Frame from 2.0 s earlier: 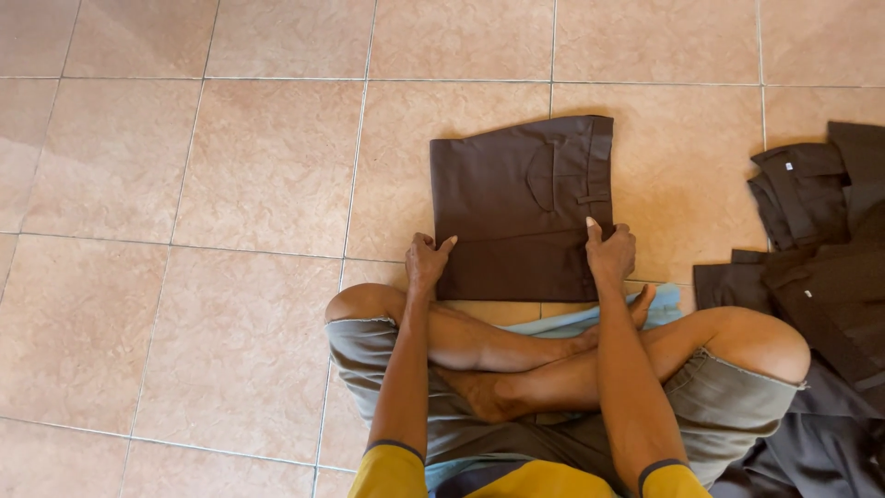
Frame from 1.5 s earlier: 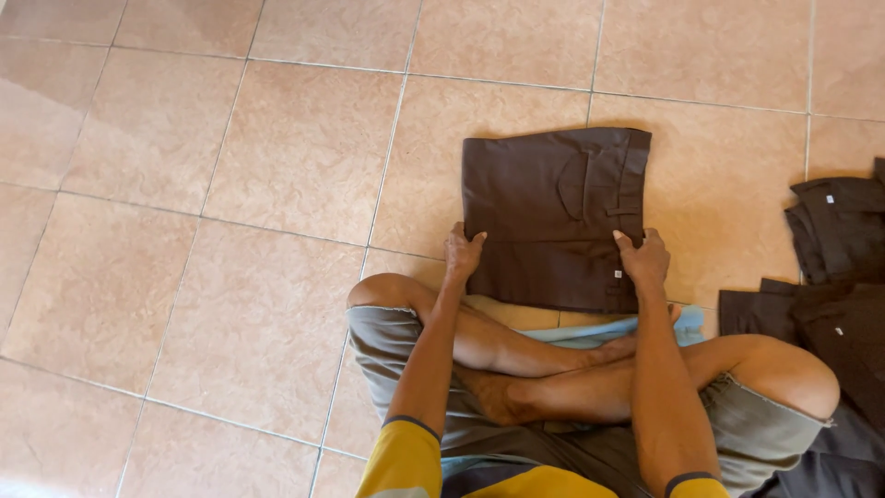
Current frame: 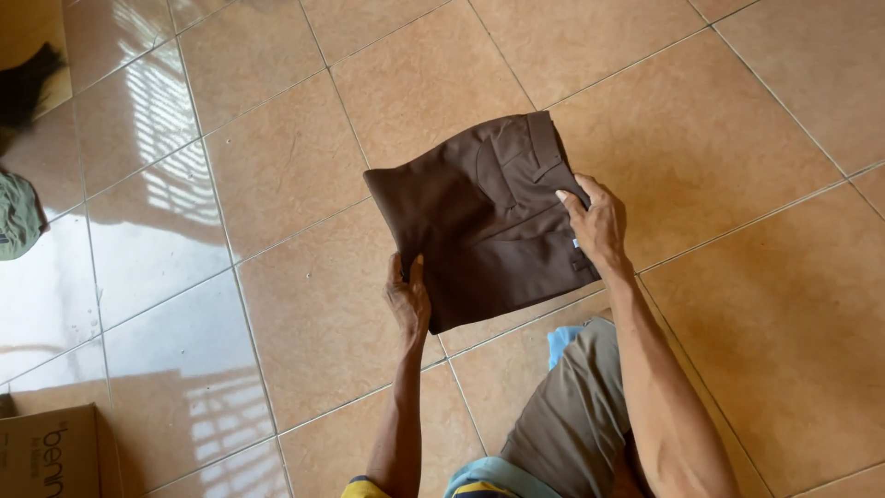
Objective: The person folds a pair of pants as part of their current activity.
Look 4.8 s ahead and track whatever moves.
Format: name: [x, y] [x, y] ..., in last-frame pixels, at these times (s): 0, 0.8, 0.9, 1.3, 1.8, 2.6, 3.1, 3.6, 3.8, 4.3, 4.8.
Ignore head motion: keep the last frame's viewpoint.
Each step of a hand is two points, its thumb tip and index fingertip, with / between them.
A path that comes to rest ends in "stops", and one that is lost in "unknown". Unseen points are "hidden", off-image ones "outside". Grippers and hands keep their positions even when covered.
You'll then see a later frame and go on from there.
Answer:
folded dark brown pants: [484, 221] [487, 220] outside stops
left hand: [417, 261]/[413, 258] [445, 287]/[404, 281] [465, 278]/[419, 266] [602, 252]/[549, 212] outside outside outside outside outside outside outside
right hand: [563, 189]/[573, 176] [540, 249]/[549, 217] [558, 235]/[576, 203] [703, 245]/[755, 219] outside outside outside outside outside outside outside

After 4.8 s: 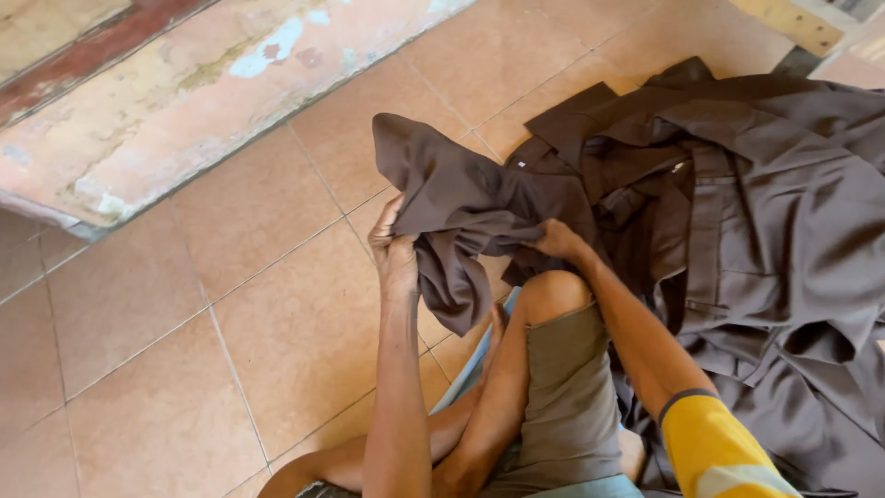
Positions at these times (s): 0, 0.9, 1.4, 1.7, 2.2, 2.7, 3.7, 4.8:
dark brown pants: [456, 214] [132, 348] [343, 352] [366, 339] [308, 366] [290, 363] [330, 356] [276, 370]
left hand: [422, 234]/[414, 190] [224, 316]/[212, 280] [327, 375]/[305, 385] [370, 383]/[354, 370] [258, 372]/[217, 387] [398, 364]/[396, 347] [352, 449]/[341, 437] [393, 343]/[372, 320]
right hand: [522, 244]/[531, 243] [316, 365]/[347, 364] [387, 347]/[396, 328] [410, 349]/[403, 313] [411, 351]/[412, 336] [418, 265]/[435, 273] [455, 272]/[435, 259] [399, 328]/[377, 326]

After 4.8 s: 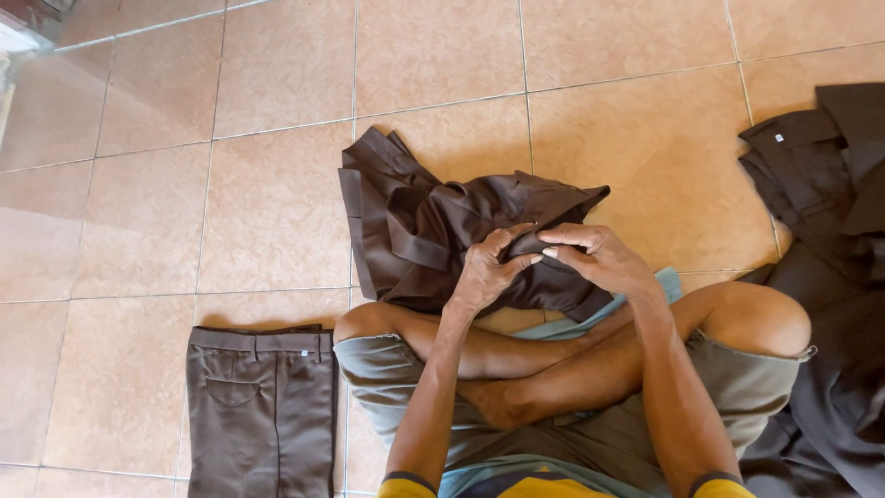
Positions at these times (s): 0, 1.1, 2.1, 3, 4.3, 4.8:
dark brown pants: [463, 235] [449, 234] [451, 225] [450, 225] [430, 222] [444, 222]
left hand: [542, 261]/[532, 226] [371, 192]/[381, 197] [541, 226]/[544, 205] [537, 218]/[551, 207] [505, 199]/[499, 183] [518, 194]/[511, 191]
right hand: [556, 250]/[536, 236] [566, 287]/[585, 257] [567, 217]/[563, 216] [560, 223]/[564, 200] [482, 287]/[481, 284] [449, 280]/[440, 259]

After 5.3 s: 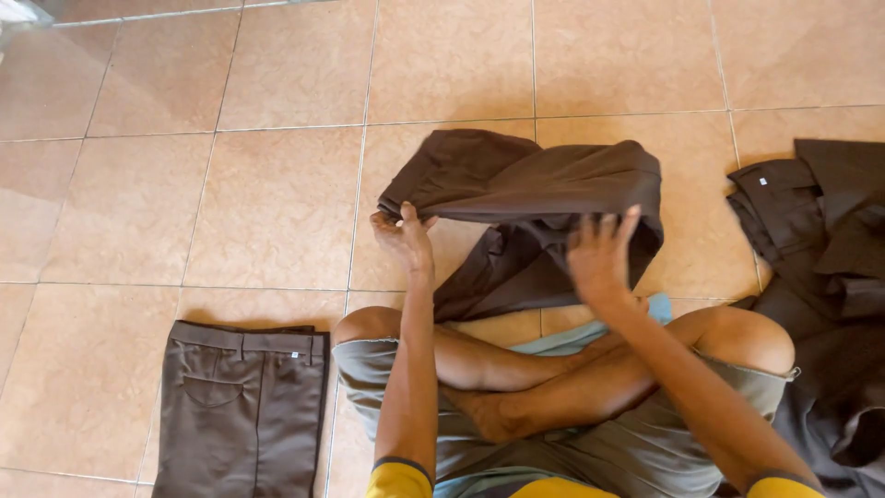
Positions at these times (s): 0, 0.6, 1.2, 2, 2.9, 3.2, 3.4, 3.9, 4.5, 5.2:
dark brown pants: [532, 208] [522, 209] [530, 217] [523, 219] [521, 206] [523, 209] [521, 210] [533, 201] [473, 221] [448, 189]
left hand: [405, 205]/[399, 211] [320, 236]/[316, 246] [331, 264]/[323, 269] [326, 267]/[317, 272] [321, 267]/[313, 278] [327, 268]/[316, 278] [352, 255]/[305, 274] [540, 226]/[552, 216] [364, 232]/[368, 213] [323, 199]/[323, 174]
right hand: [578, 244]/[579, 237] [656, 252]/[664, 257] [607, 205]/[604, 199] [581, 285]/[573, 280] [594, 220]/[590, 218] [604, 226]/[597, 222] [593, 224]/[587, 221] [597, 219]/[589, 219] [625, 226]/[619, 220] [704, 184]/[697, 151]

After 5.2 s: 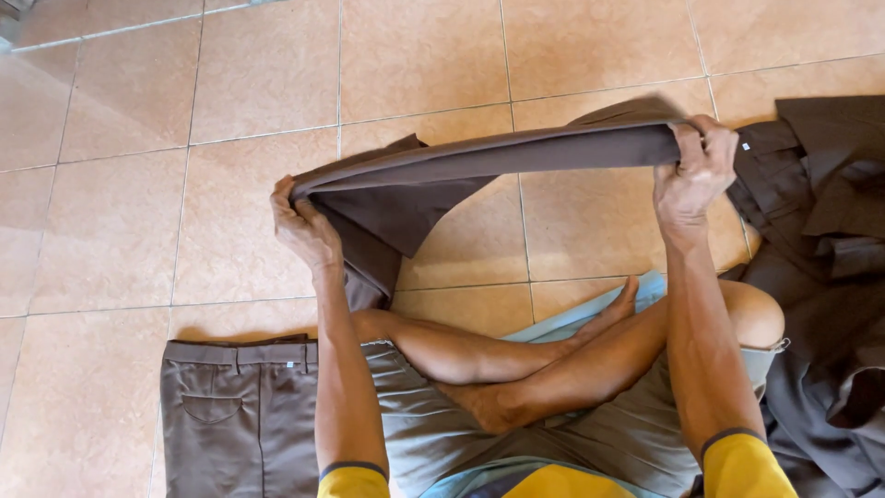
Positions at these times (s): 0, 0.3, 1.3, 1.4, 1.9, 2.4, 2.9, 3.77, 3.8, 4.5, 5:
dark brown pants: [422, 187] [459, 204] [440, 205] [440, 205] [443, 206] [441, 209] [435, 210] [439, 213] [440, 212] [424, 223] [422, 224]
left hand: [297, 208]/[293, 182] [331, 279]/[337, 269] [426, 271]/[422, 253] [424, 268]/[422, 257] [429, 268]/[427, 265] [434, 266]/[431, 265] [432, 261]/[433, 262] [431, 272]/[434, 269] [432, 272]/[435, 269] [487, 292]/[487, 264] [487, 290]/[487, 271]
right hand: [681, 158]/[671, 125] [618, 231]/[611, 233] [587, 216]/[591, 217] [588, 217]/[590, 218] [585, 214]/[590, 216] [593, 223]/[594, 221] [588, 222]/[591, 217] [589, 223]/[600, 229] [588, 221]/[599, 230] [541, 195]/[541, 186] [547, 216]/[550, 218]

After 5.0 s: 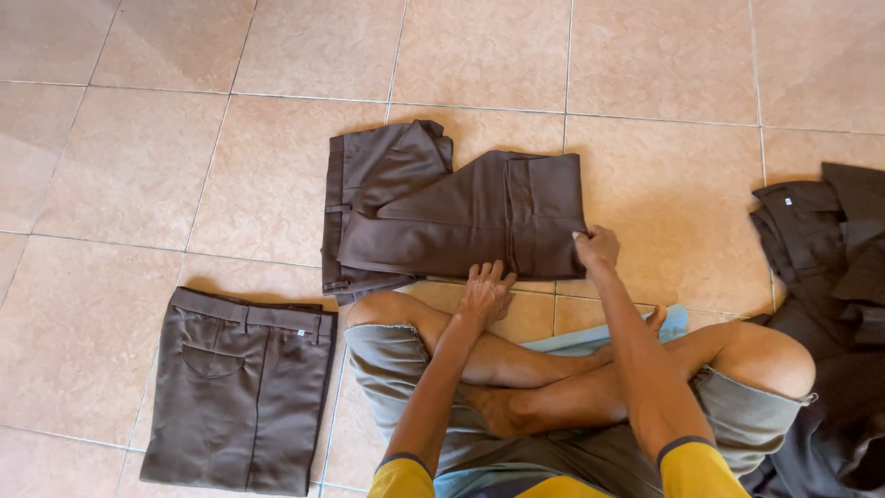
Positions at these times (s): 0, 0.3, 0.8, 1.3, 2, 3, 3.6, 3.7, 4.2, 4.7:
dark brown pants: [454, 217] [501, 225] [520, 229] [484, 220] [522, 222] [518, 223] [486, 222] [487, 221] [494, 226] [528, 223]
left hand: [510, 295]/[513, 277] [522, 299]/[522, 279] [510, 294]/[509, 278] [511, 300]/[514, 280] [522, 285]/[507, 290] [520, 255]/[514, 253] [479, 249]/[463, 251] [480, 251]/[459, 248] [484, 259]/[475, 251] [523, 264]/[511, 247]
right hand: [579, 233]/[580, 236] [697, 242]/[701, 242] [650, 251]/[660, 245] [533, 216]/[525, 203] [694, 239]/[711, 240] [664, 235]/[686, 232] [652, 236]/[676, 244] [625, 246]/[649, 253] [650, 245]/[664, 250] [699, 212]/[709, 213]

